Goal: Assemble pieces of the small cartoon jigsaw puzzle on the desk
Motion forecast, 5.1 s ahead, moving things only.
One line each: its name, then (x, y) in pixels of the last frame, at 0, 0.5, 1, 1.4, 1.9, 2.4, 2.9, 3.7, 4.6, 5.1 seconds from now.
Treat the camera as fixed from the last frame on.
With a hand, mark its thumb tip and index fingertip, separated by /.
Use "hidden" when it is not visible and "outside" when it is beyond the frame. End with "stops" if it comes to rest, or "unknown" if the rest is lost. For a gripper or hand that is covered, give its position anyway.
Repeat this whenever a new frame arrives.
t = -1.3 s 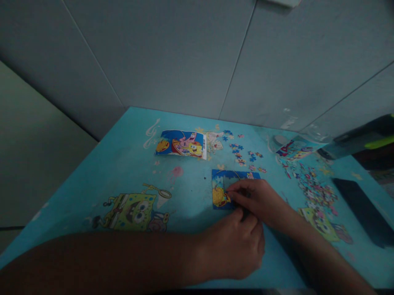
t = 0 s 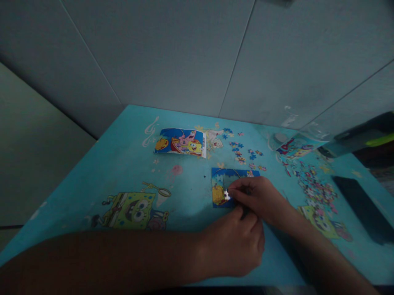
small orange and red puzzle piece: (227, 195) (226, 192) (225, 194) (228, 184) (237, 172) (236, 172) (236, 173) (269, 158) hidden hidden
small blue patterned puzzle piece: (259, 153) (259, 153) (259, 153) (259, 153) (259, 153) (259, 153) (259, 153) (259, 153) (255, 161) (247, 186)
right hand: (232, 191)/(229, 196) (232, 189)/(229, 194) (229, 194)/(226, 194) (233, 183)/(231, 186) (242, 173)/(237, 175) (240, 174)/(235, 175) (238, 176)/(233, 177) (271, 160)/(267, 157) (259, 161)/(258, 163) (252, 188)/(245, 192)

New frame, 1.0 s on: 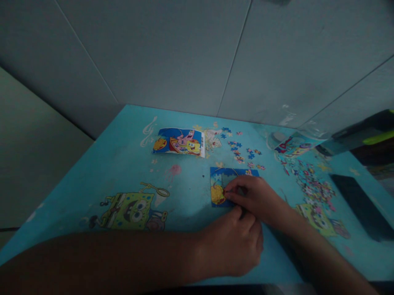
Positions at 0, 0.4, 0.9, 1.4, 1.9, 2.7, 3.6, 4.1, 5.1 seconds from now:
small orange and red puzzle piece: (223, 193) (227, 183) (236, 171) (235, 171) (234, 172) (267, 157) hidden hidden hidden
small blue patterned puzzle piece: (258, 152) (258, 152) (258, 152) (258, 152) (258, 152) (258, 152) (254, 160) (247, 185) (242, 179)
right hand: (228, 193)/(225, 194) (232, 182)/(229, 186) (240, 172)/(235, 174) (238, 173)/(233, 174) (237, 175)/(231, 177) (269, 159)/(266, 156) (257, 160)/(256, 162) (250, 187)/(244, 191) (245, 183)/(239, 178)

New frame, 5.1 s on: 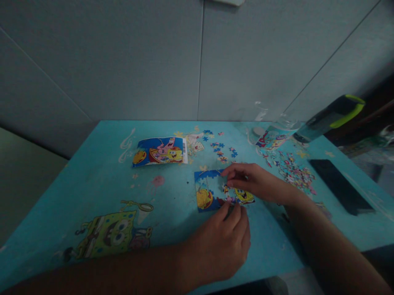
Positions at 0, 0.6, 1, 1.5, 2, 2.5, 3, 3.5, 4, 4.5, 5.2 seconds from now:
small blue patterned puzzle piece: (224, 179) (209, 182) (207, 180) (248, 145) (245, 153) hidden hidden hidden hidden hidden hidden
right hand: (228, 183)/(222, 179) (216, 181)/(211, 183) (216, 180)/(208, 180) (250, 147)/(246, 145) (251, 152)/(248, 151) (243, 159)/(241, 158) (236, 163)/(234, 163) (236, 163)/(236, 165) (241, 161)/(239, 163) (240, 163)/(240, 164) (237, 166)/(238, 169)

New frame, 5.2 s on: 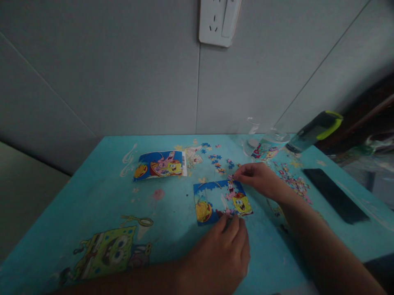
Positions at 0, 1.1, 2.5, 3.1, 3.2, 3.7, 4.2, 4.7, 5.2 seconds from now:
small pink and blue puzzle piece: (232, 178) (231, 182) (229, 185) (228, 189) (227, 189) (227, 189) (234, 174) (233, 170) (241, 164)
right hand: (234, 177)/(235, 180) (232, 184)/(231, 183) (234, 185)/(227, 185) (230, 192)/(226, 190) (230, 192)/(226, 191) (230, 192)/(227, 191) (236, 175)/(232, 174) (236, 171)/(233, 171) (245, 163)/(242, 161)

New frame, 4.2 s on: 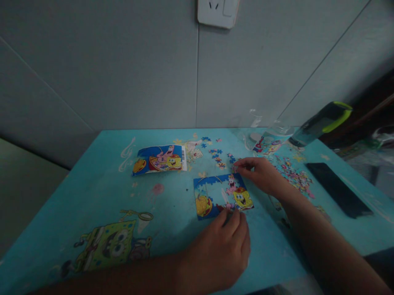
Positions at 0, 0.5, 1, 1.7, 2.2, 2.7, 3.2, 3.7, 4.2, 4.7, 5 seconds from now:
small pink and blue puzzle piece: (235, 168) (234, 164) (242, 158) (241, 155) hidden hidden hidden hidden hidden hidden hidden
small mostly blue puzzle piece: (232, 160) (232, 160) (232, 160) (232, 160) (231, 158) (230, 164) (228, 176) (228, 176) (232, 175) (229, 177) (233, 167)
right hand: (237, 169)/(233, 168) (237, 165)/(234, 165) (246, 157)/(244, 155) (244, 155)/(241, 152) (231, 155)/(230, 154) (233, 165)/(229, 161) (231, 178)/(228, 176) (231, 178)/(227, 177) (236, 175)/(229, 176) (233, 178)/(228, 180) (235, 168)/(231, 168)

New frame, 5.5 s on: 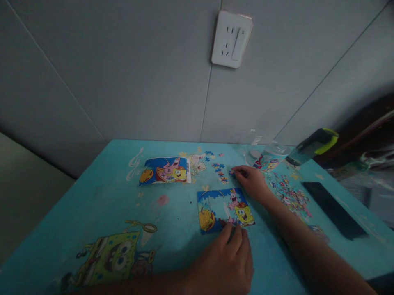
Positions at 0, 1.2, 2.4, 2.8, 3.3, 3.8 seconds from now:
small mostly pink puzzle piece: (221, 166) (217, 163) (235, 192) (235, 192) (228, 192) (231, 185)
left hand: (253, 264)/(251, 241) (256, 265)/(251, 242) (232, 222)/(228, 201) (233, 216)/(230, 200) (226, 190)/(229, 192) (225, 194)/(227, 187)
right hand: (236, 171)/(232, 170) (215, 165)/(216, 167) (237, 190)/(236, 196) (236, 191)/(234, 194) (234, 196)/(229, 195) (237, 191)/(229, 185)

